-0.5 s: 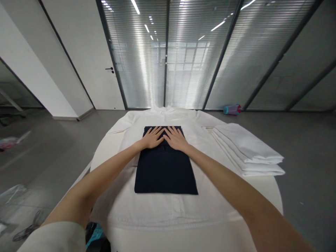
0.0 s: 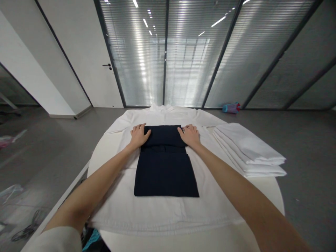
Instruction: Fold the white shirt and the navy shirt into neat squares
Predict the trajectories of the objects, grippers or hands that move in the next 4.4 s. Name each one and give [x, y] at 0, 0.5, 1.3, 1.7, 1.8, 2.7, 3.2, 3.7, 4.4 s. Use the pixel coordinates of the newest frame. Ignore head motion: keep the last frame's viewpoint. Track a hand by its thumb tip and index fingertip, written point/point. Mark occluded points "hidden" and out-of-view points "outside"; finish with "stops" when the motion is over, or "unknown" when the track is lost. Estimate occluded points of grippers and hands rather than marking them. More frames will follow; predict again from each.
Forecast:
navy shirt: [165, 162] [166, 160] [167, 172] [167, 173] [166, 173] [169, 175] [167, 171] [196, 154] [260, 146]
left hand: [150, 131]/[147, 125] [150, 132]/[149, 128] [141, 167]/[142, 168] [138, 168]/[146, 172] [135, 167]/[147, 172] [170, 186]/[174, 163] [162, 194]/[179, 192] [179, 150]/[188, 152] [246, 145]/[251, 143]
right hand: [178, 129]/[181, 129] [177, 129]/[178, 125] [201, 171]/[193, 171] [202, 174]/[190, 177] [202, 171]/[190, 175] [172, 163]/[170, 152] [174, 156]/[176, 151] [206, 141]/[208, 134] [272, 141]/[274, 146]

